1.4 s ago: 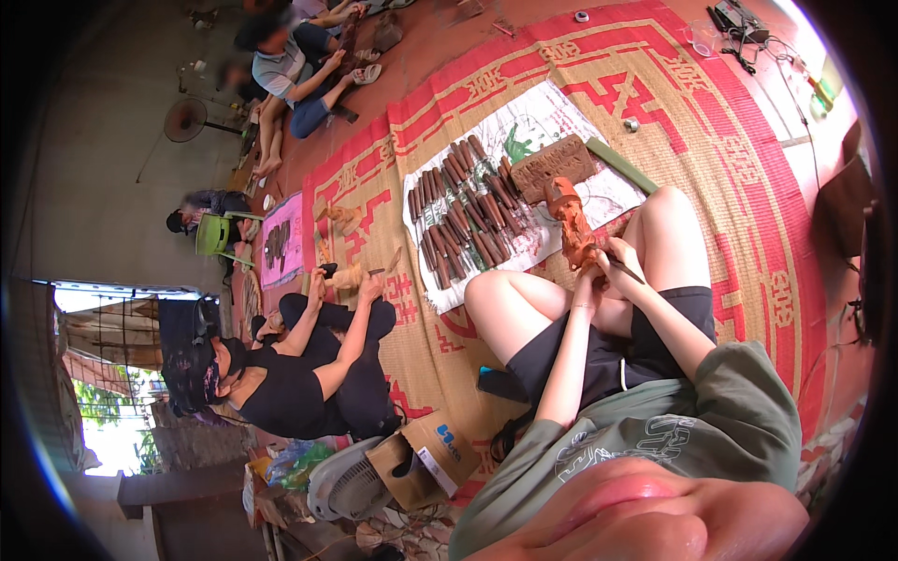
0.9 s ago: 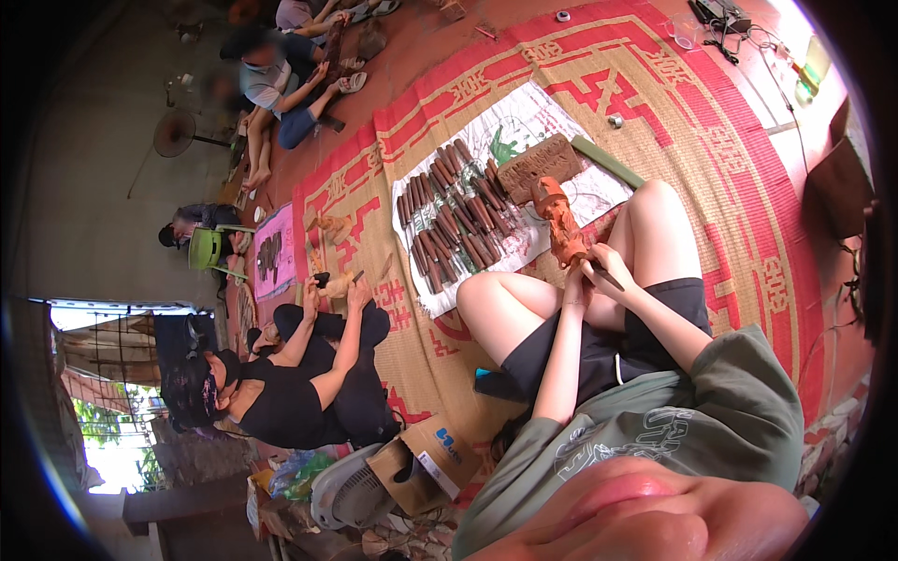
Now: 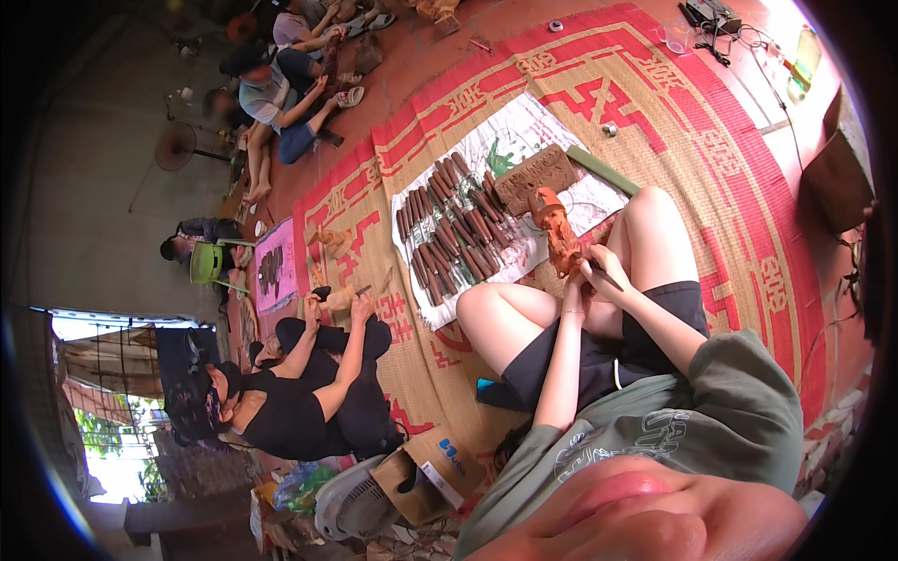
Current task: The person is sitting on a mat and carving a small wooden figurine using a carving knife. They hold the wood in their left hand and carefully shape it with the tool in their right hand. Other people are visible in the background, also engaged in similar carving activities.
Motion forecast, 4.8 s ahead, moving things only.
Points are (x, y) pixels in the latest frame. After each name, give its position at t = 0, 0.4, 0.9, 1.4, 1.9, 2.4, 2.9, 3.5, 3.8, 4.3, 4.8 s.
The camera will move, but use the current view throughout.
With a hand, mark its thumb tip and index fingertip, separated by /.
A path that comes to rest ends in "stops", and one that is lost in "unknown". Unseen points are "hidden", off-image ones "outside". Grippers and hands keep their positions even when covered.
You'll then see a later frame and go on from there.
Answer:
dark slender carving knife: (605, 276) (602, 281) (602, 279) (608, 278) (607, 270) (611, 276) (644, 249) (673, 242) (687, 250) (645, 223) (607, 223)
left hand: (585, 269)/(587, 267) (584, 268)/(586, 266) (581, 268)/(583, 266) (587, 268)/(589, 267) (587, 267)/(589, 265) (590, 268)/(591, 266) (596, 266)/(598, 266) (593, 250)/(595, 259) (580, 242)/(583, 250) (566, 237)/(573, 242) (591, 265)/(592, 266)
right hand: (584, 265)/(591, 265) (583, 268)/(589, 266) (584, 273)/(590, 271) (586, 267)/(593, 267) (584, 264)/(592, 265) (589, 266)/(595, 268) (611, 244)/(613, 250) (652, 240)/(653, 235) (667, 246)/(669, 238) (624, 230)/(621, 222) (590, 234)/(590, 236)

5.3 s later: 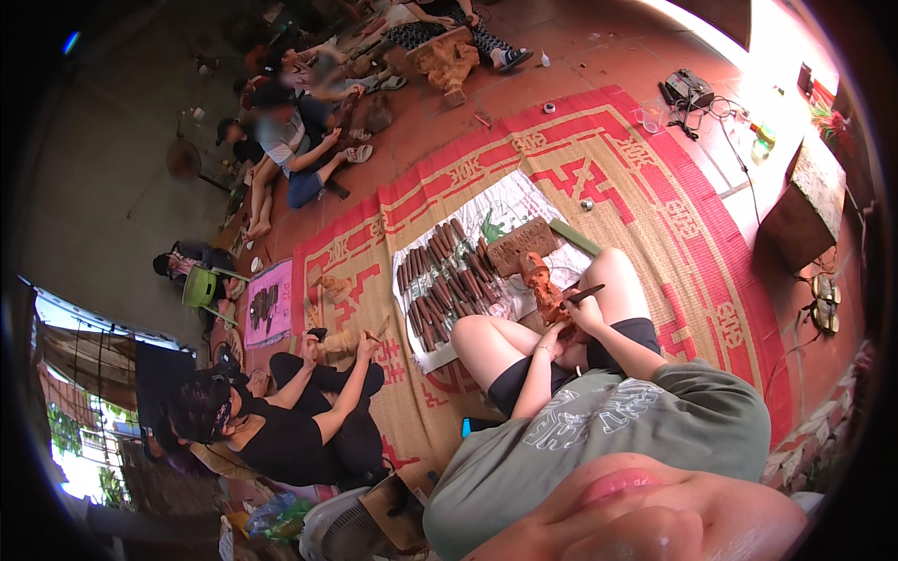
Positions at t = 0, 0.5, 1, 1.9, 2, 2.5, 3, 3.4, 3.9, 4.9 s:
dark slender carving knife: (581, 296) (600, 296) (598, 305) (601, 306) (600, 311) (596, 312) (593, 319) (588, 323) (583, 313) (579, 324)
right hand: (567, 303)/(567, 299) (578, 297)/(577, 296) (576, 303)/(577, 297) (564, 304)/(572, 307) (566, 307)/(572, 309) (563, 309)/(572, 311) (564, 311)/(571, 314) (561, 317)/(569, 317) (557, 310)/(567, 310) (554, 319)/(562, 317)

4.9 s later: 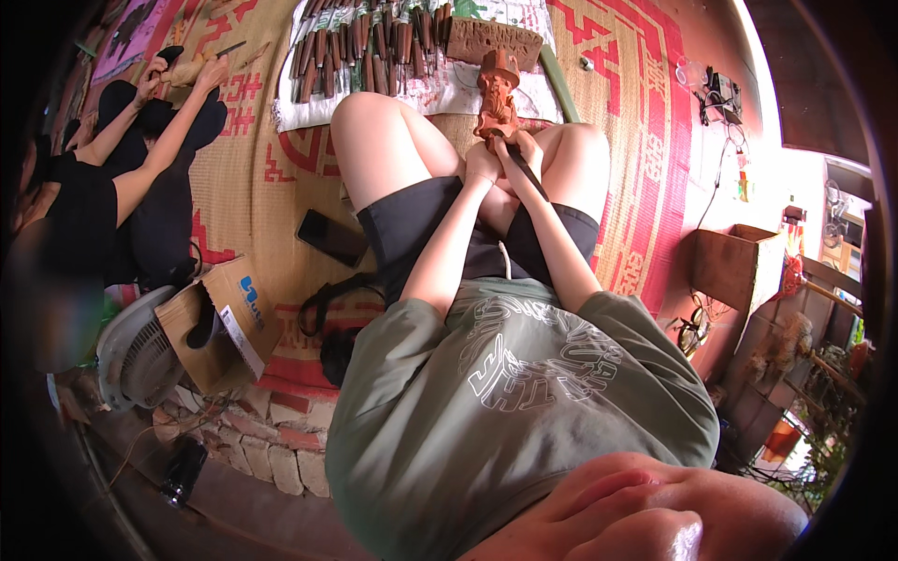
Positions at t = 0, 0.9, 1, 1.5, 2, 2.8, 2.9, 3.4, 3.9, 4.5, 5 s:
dark slender carving knife: (525, 168) (526, 165) (536, 166) (545, 163) (536, 159) stops
right hand: (499, 142)/(509, 146) (509, 144)/(516, 149) (508, 145)/(516, 152) (517, 138)/(521, 149) (508, 137)/(510, 145) stops

